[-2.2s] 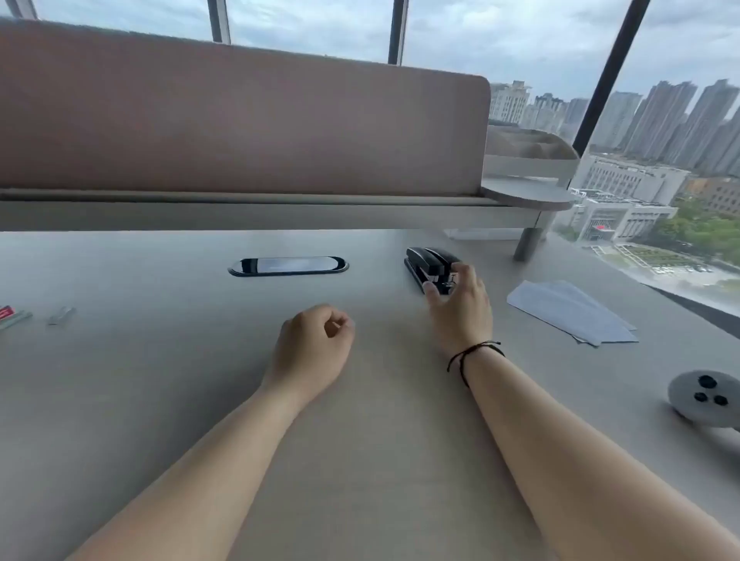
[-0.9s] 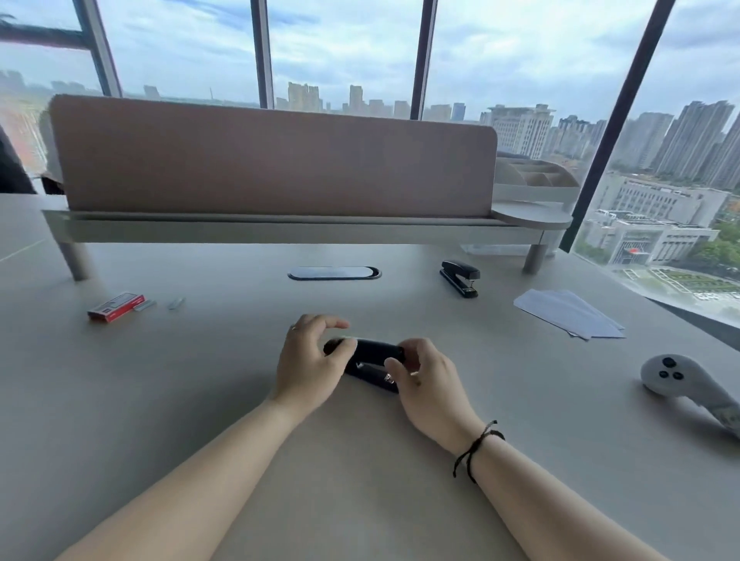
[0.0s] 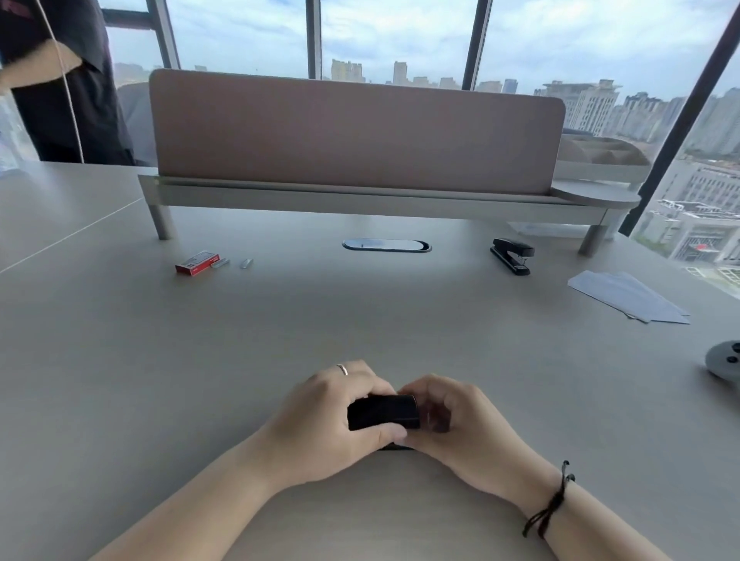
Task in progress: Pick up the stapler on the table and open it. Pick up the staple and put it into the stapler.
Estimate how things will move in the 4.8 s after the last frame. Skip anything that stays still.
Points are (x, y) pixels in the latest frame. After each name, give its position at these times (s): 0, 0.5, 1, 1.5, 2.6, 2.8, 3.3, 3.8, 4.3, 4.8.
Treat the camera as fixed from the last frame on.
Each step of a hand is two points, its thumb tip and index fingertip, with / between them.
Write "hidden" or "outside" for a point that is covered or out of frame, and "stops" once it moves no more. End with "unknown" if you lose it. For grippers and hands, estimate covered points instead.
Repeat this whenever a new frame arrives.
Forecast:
black stapler: (384, 419) (354, 416) (330, 422) (330, 423) (360, 441) stops
silver strip of staples: (246, 264) (246, 264) (246, 264) (246, 264) (247, 263) (248, 263) (291, 297) (390, 334) (376, 393) (373, 407)
left hand: (403, 432)/(400, 403) (324, 368)/(334, 354) (238, 441)/(244, 415) (247, 415)/(257, 381) (222, 285)/(229, 289) (221, 283)/(228, 288) (269, 306)/(264, 293) (393, 347)/(385, 335) (375, 404)/(376, 397) (365, 418)/(367, 411)
right hand: (394, 436)/(394, 407) (405, 436)/(414, 423) (405, 437)/(412, 423) (400, 435)/(409, 410) (238, 265)/(252, 257) (240, 265)/(250, 262) (290, 293)/(289, 301) (404, 331)/(377, 344) (384, 400)/(386, 384) (380, 415)/(381, 409)

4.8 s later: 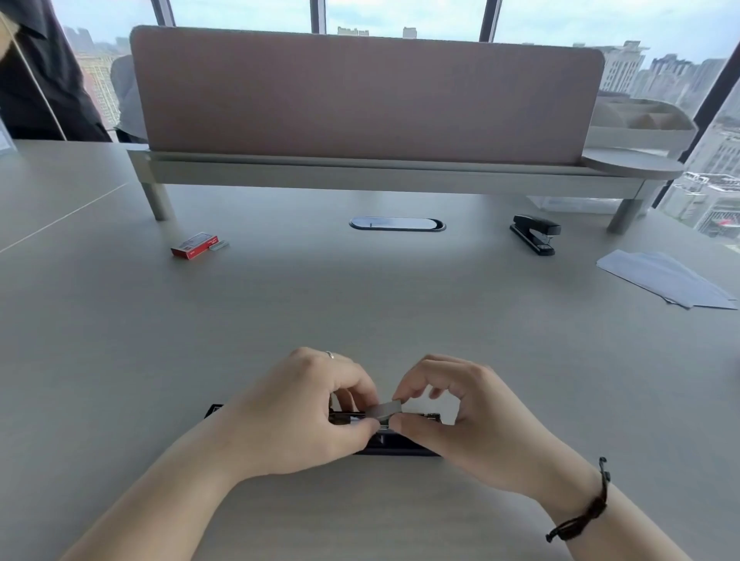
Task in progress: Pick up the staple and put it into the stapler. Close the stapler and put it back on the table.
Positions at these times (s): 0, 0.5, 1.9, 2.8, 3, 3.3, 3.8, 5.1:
black stapler: (376, 440) (376, 440) (355, 426) (370, 416) (381, 412) (388, 413) (385, 415) (385, 401)
left hand: (375, 423)/(377, 414) (375, 426)/(375, 419) (334, 456)/(361, 394) (365, 414)/(381, 372) (390, 427)/(403, 391) (400, 438)/(412, 403) (392, 439)/(392, 408) (360, 398)/(362, 364)
right hand: (392, 420)/(394, 413) (393, 433)/(396, 421) (394, 449)/(408, 426) (390, 450)/(404, 429) (392, 449)/(380, 420) (395, 456)/(409, 421) (425, 437)/(418, 391) (423, 471)/(430, 443)

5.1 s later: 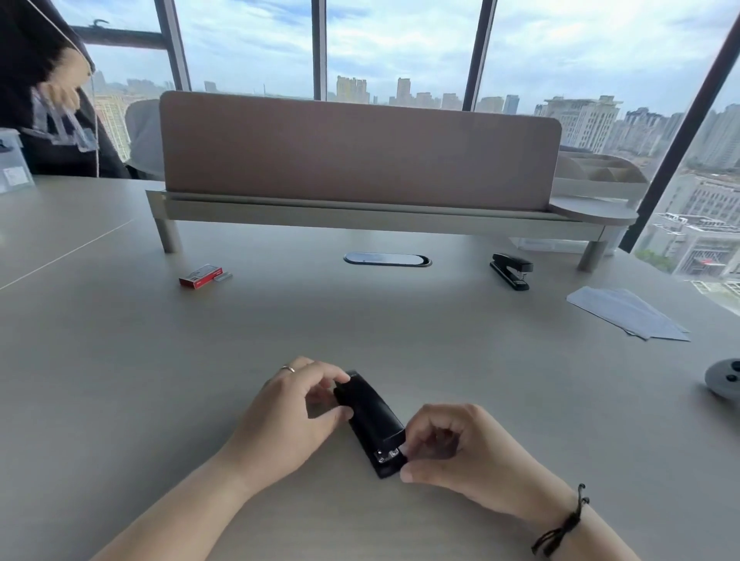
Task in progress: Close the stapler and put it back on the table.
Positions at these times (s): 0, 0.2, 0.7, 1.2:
black stapler: (372, 423) (375, 423) (400, 398) (470, 325)
left hand: (348, 415)/(351, 384) (371, 442)/(373, 384) (408, 444)/(408, 355) (469, 350)/(471, 299)
right hand: (402, 478)/(409, 454) (402, 468)/(394, 413) (403, 443)/(403, 370) (481, 352)/(478, 306)

